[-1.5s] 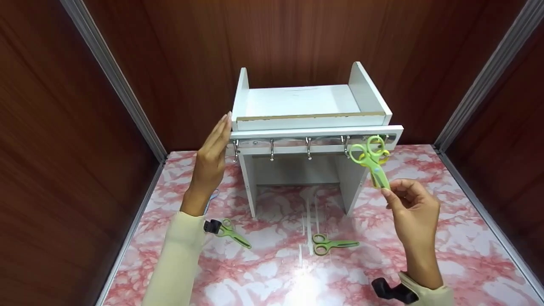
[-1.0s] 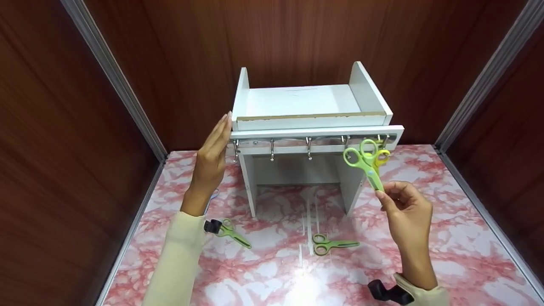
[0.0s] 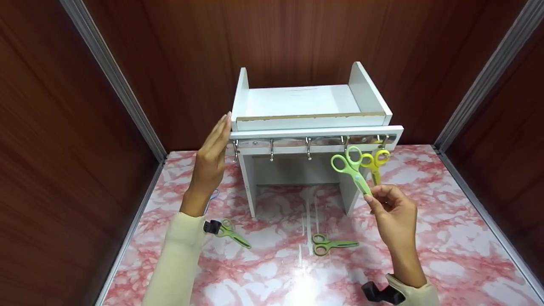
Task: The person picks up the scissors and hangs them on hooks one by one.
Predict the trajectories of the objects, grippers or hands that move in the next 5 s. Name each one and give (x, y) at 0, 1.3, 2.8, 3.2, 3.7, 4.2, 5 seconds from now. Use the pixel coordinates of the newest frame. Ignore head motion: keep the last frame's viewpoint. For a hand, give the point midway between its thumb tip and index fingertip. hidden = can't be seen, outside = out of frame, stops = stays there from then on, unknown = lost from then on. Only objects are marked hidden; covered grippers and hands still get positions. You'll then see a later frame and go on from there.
green scissors: (353, 173) (348, 173) (346, 174) (345, 172) (340, 168) stops
right hand: (373, 191) (369, 191) (361, 192) (359, 193) (357, 193) (355, 195) (354, 207)

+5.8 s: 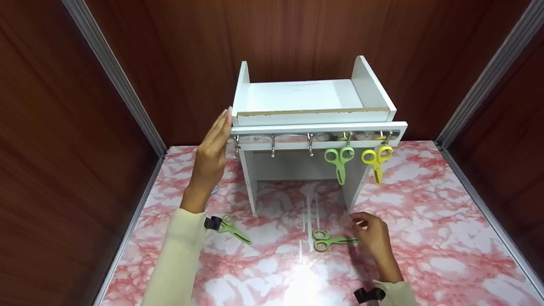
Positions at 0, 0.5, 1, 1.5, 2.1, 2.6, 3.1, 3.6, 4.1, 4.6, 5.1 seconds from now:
green scissors: (332, 241) (332, 241) (332, 241) (332, 240) (331, 240) (331, 240) (332, 238) (332, 237) (329, 235) (329, 231) (327, 226)
right hand: (356, 218) (353, 223) (349, 229) (351, 238) (354, 242) (354, 244) (354, 245) (353, 245) (348, 245) (349, 240) (348, 238)

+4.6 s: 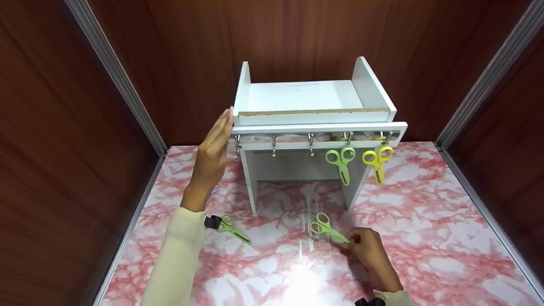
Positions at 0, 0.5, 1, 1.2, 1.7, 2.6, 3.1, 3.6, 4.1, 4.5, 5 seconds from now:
green scissors: (329, 230) (327, 226) (326, 222) (326, 221) (326, 218) (327, 210) (326, 204) (326, 198) (324, 192) (321, 188) (320, 181)
right hand: (348, 240) (348, 238) (348, 235) (348, 235) (348, 232) (347, 225) (347, 220) (347, 214) (345, 208) (342, 204) (340, 197)

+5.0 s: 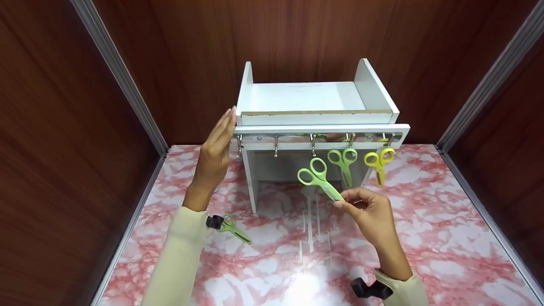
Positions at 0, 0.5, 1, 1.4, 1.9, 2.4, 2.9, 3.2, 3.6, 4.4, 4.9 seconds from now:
green scissors: (321, 182) (319, 175) (317, 172) (316, 172) (317, 171) (315, 169) (315, 168) (315, 168) (308, 166) stops
right hand: (342, 198) (338, 191) (338, 188) (337, 187) (335, 187) (333, 187) (333, 186) (332, 186) (332, 187) (364, 175) (385, 152)

